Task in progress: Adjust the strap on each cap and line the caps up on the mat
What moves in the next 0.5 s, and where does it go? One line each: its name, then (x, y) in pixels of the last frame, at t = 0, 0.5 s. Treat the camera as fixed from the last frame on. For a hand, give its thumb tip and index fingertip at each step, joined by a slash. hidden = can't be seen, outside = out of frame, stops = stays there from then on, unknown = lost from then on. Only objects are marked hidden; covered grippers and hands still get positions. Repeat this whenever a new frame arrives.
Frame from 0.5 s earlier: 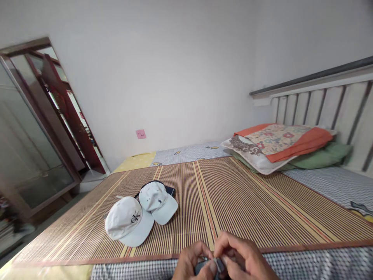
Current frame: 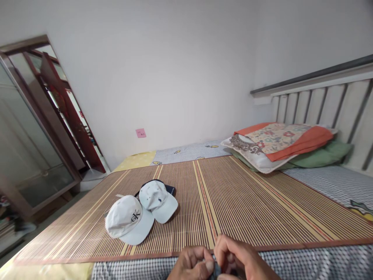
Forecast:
dark blue-gray cap: (216, 271) (212, 263)
left hand: (213, 263)/(212, 275) (210, 261)/(211, 263)
right hand: outside/(224, 272) (222, 261)/(214, 257)

